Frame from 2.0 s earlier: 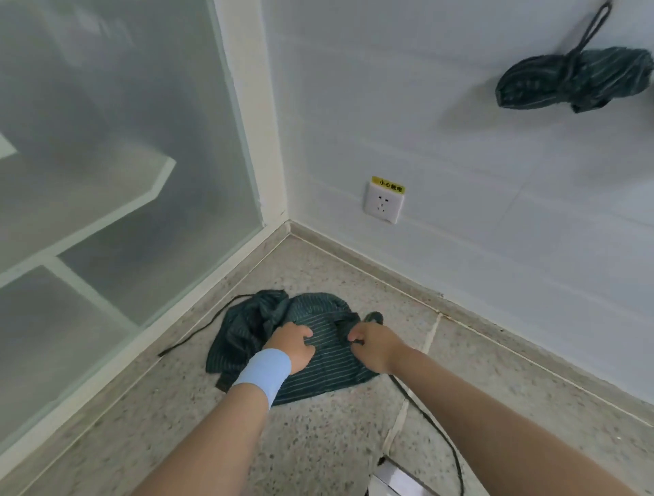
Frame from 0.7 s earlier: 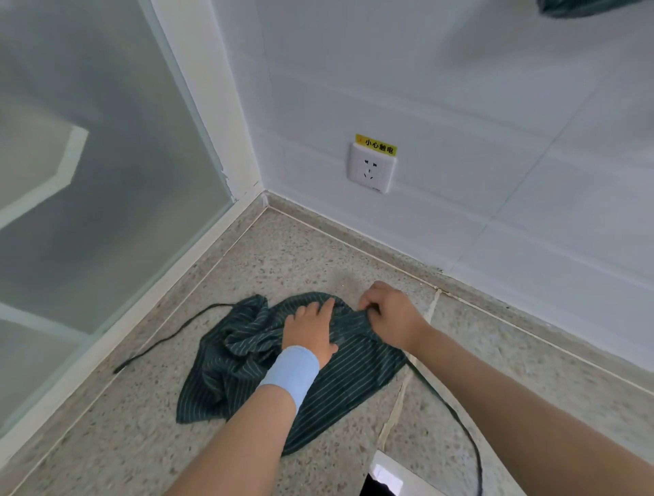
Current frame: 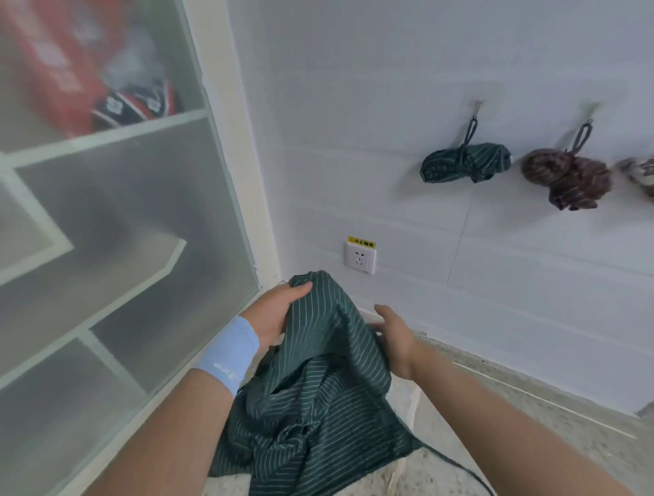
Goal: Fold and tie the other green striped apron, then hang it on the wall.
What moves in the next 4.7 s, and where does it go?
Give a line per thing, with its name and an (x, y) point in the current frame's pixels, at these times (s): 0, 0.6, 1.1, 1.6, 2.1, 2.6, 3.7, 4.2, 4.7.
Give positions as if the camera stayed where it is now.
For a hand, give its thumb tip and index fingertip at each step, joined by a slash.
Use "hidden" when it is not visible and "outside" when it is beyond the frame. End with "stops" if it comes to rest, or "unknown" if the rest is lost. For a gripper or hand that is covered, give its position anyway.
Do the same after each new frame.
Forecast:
green striped apron: (317, 399) (347, 405) (362, 444) (330, 392) (324, 383) (333, 432) (339, 429) (339, 412) (330, 415)
left hand: (313, 285)/(325, 296) (277, 253)/(267, 268) (254, 255)/(237, 264) (268, 279)/(273, 273) (272, 293)/(275, 288) (291, 410)/(293, 404) (299, 358)/(311, 335) (271, 336)/(277, 322) (301, 385)/(301, 366)
right hand: (373, 309)/(355, 330) (408, 268)/(418, 270) (416, 275)/(446, 263) (386, 277)/(387, 277) (352, 288)/(351, 293) (380, 390)/(372, 384) (376, 347)/(368, 331) (365, 327)/(357, 310) (346, 387)/(344, 365)

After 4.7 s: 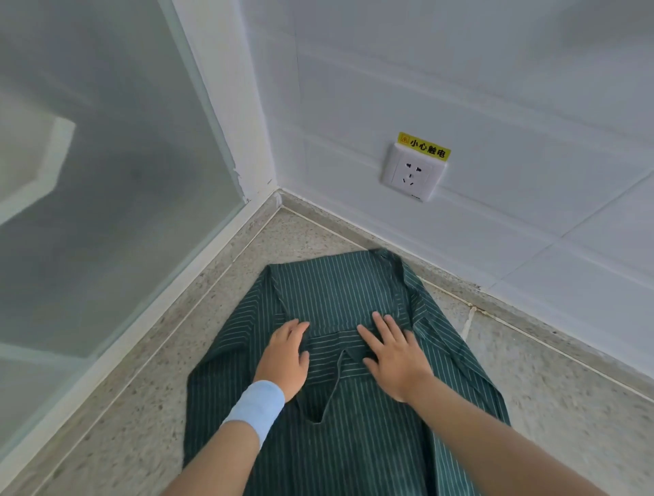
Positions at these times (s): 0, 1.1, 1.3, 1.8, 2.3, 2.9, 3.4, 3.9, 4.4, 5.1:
green striped apron: (342, 389) (346, 421) (343, 431) (373, 449) (371, 418) (364, 392) (363, 386) (366, 386) (374, 356) (371, 383)
left hand: (304, 348)/(305, 321) outside (192, 471)/outside outside/(313, 469) (301, 395)/(312, 377) (288, 335)/(299, 325) (277, 346)/(292, 339) (325, 317)/(328, 301) (336, 261)/(337, 259) (289, 351)/(299, 348)
right hand: (364, 355)/(362, 322) outside/(270, 478) outside/(261, 475) (320, 434)/(316, 436) (369, 385)/(355, 391) (323, 342)/(302, 334) (305, 355)/(286, 346) (367, 293)/(362, 291) (365, 242)/(360, 248) (350, 366)/(344, 378)

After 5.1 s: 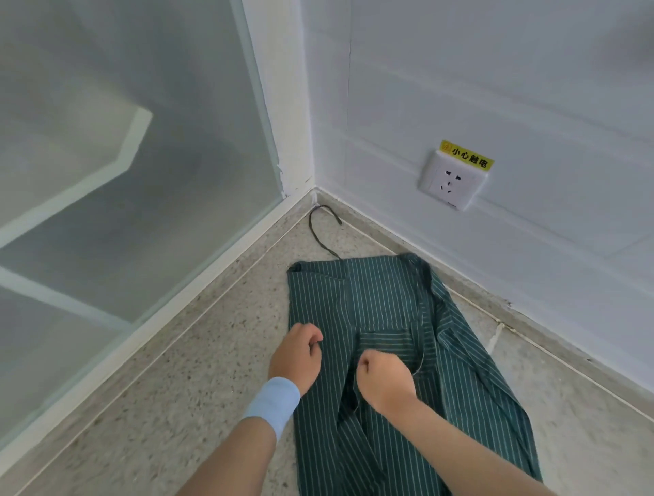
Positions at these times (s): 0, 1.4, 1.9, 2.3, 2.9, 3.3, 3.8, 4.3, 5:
green striped apron: (388, 384) (393, 440) (378, 419) (374, 400) (382, 400) (385, 407) (390, 405) (397, 441) (381, 422)
left hand: (312, 342)/(321, 340) outside (305, 318)/(316, 298) (266, 316)/(277, 296) (315, 344)/(317, 319) (351, 392)/(345, 353) (446, 491)/(449, 450) (475, 461)/(466, 454) (387, 427)/(394, 411)
right hand: (369, 363)/(362, 374) (375, 476)/(363, 452) (362, 340)/(369, 324) (335, 320)/(346, 295) (352, 357)/(360, 321) (456, 427)/(453, 394) outside/(540, 494) outside (503, 480)/(486, 425)

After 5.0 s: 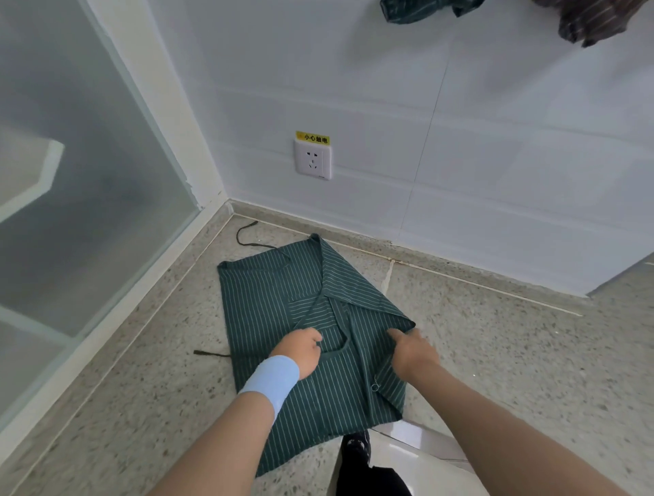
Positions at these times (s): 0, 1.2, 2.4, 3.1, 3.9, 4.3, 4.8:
green striped apron: (312, 348) (294, 349) (295, 346) (291, 336) (284, 331) (286, 340) (284, 358)
left hand: (312, 343)/(319, 336) (266, 334)/(271, 322) (268, 343)/(274, 346) (242, 292)/(252, 295) (246, 289)/(237, 293) (257, 312)/(259, 327) (283, 376)/(279, 380)
right hand: (406, 356)/(390, 328) (316, 306)/(306, 309) (320, 310)/(309, 313) (304, 281)/(297, 265) (291, 287)/(290, 271) (294, 313)/(291, 296) (323, 374)/(311, 339)

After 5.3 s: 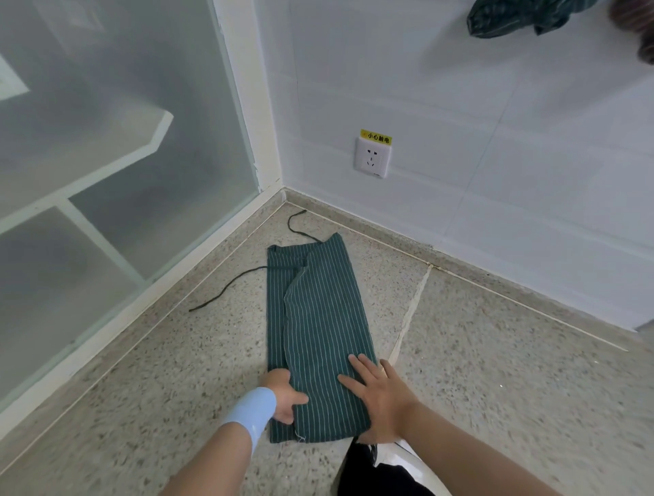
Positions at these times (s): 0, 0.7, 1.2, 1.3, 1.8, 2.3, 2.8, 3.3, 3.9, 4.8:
green striped apron: (319, 343) (315, 342) (337, 349) (339, 343) (337, 318) (336, 328) (333, 324) (334, 326) (337, 310) (334, 297)
left hand: (308, 395)/(299, 382) (344, 427)/(334, 369) (311, 341)/(309, 339) (310, 316)/(310, 316) (331, 302)/(333, 296) (325, 330)/(321, 311) (324, 343)/(321, 338) (313, 336)/(305, 346) (309, 310)/(311, 294) (324, 320)/(317, 302)
right hand: (355, 436)/(341, 369) (360, 396)/(355, 394) (379, 313)/(378, 327) (379, 302)/(377, 313) (369, 279)/(367, 279) (347, 316)/(351, 296) (360, 368)/(356, 344) (364, 321)/(371, 328) (354, 288)/(361, 289) (352, 312)/(351, 310)

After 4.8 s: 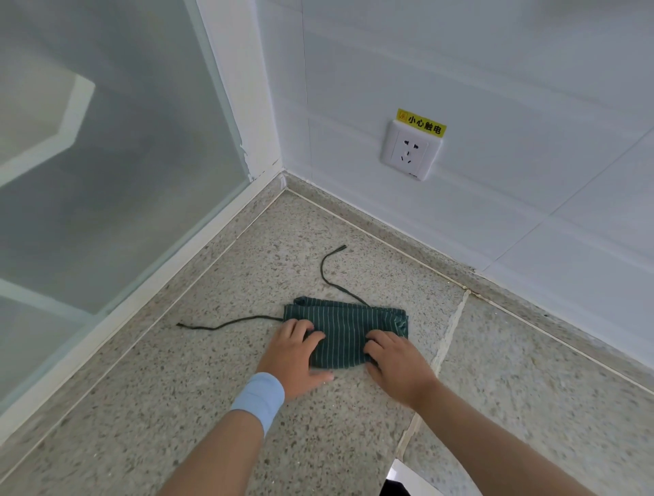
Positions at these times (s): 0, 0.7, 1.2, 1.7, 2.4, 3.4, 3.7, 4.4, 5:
green striped apron: (343, 334) (350, 341) (356, 337) (360, 348) (406, 280) hidden hidden hidden (570, 122)
left hand: (330, 370)/(321, 338) (313, 329)/(316, 316) (360, 361)/(355, 324) (343, 357)/(347, 350) (441, 257)/(443, 232) unknown
right hand: (366, 360)/(365, 351) (378, 323)/(387, 320) (379, 353)/(372, 329) (381, 346)/(380, 340) (446, 280)/(461, 203) unknown

